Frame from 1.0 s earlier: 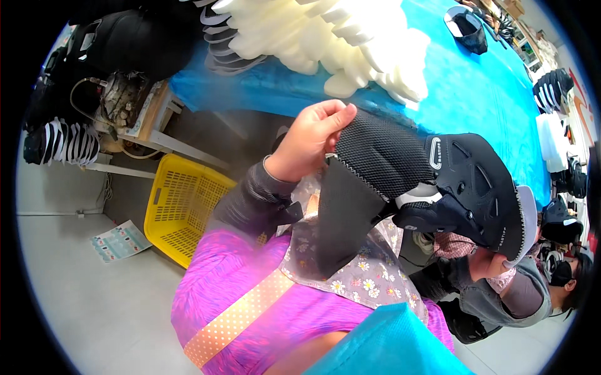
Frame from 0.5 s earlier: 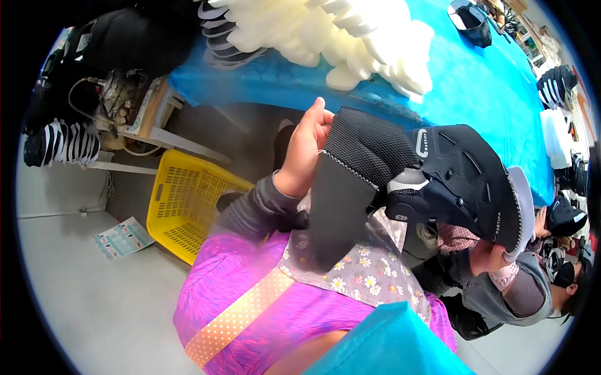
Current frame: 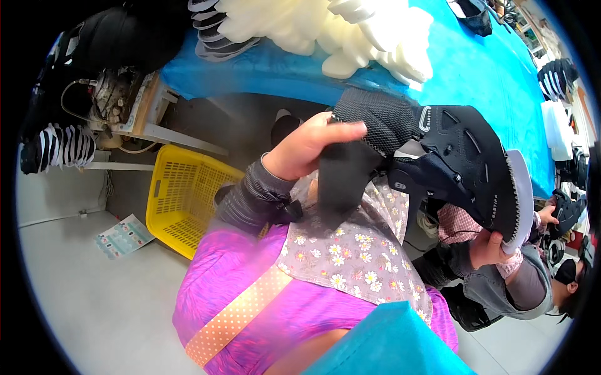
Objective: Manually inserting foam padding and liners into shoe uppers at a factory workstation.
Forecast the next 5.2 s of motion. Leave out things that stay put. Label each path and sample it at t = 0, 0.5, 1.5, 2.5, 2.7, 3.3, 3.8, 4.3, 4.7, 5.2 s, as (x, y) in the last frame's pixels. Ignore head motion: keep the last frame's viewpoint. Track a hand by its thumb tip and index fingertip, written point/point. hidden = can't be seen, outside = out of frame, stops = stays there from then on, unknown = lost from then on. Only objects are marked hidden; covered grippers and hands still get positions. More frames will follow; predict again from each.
black shoe upper with gray collar lining: (427, 159) (411, 166) (464, 137) (400, 172) (406, 179) (392, 173) (390, 158) (356, 137) (361, 140) (357, 146)
left hand: (353, 118)/(373, 126) (318, 154)/(351, 122) (378, 166)/(384, 96) (363, 231)/(378, 227) (350, 225)/(358, 221) (346, 221)/(384, 227) (339, 194)/(354, 183) (344, 159)/(340, 149) (363, 140)/(352, 136) (359, 138)/(341, 133)
right hand: (499, 235)/(520, 218) (504, 208)/(509, 192) (512, 206)/(512, 181) (409, 213)/(402, 192) (407, 215)/(409, 195) (405, 194)/(408, 173) (387, 185)/(393, 168) (368, 156)/(377, 140) (372, 140)/(375, 142) (364, 135)/(367, 142)

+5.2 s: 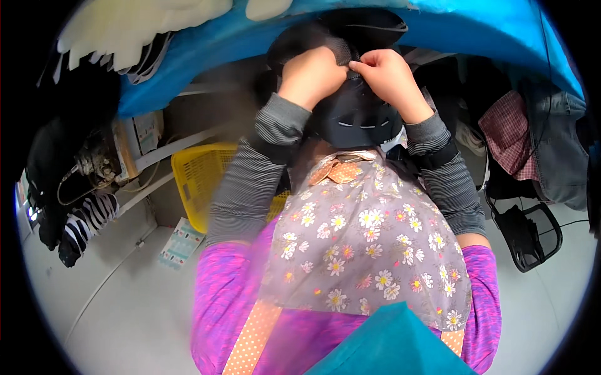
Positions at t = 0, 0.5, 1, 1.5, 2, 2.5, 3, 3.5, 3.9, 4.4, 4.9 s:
left hand: (348, 69)/(323, 70) (341, 70)/(318, 78) (340, 69)/(327, 69) (351, 66)/(331, 67) (348, 66)/(328, 74) (350, 66)/(333, 75) (353, 65)/(333, 75) (353, 68)/(331, 84) (356, 67)/(339, 77) (346, 69)/(338, 74) (339, 70)/(336, 62)
right hand: (352, 64)/(360, 69) (346, 67)/(353, 69) (346, 67)/(352, 70) (350, 63)/(356, 66) (358, 58)/(360, 64) (359, 59)/(357, 67) (358, 54)/(356, 63) (360, 58)/(358, 63) (362, 58)/(357, 64) (353, 63)/(353, 70) (348, 62)/(349, 69)

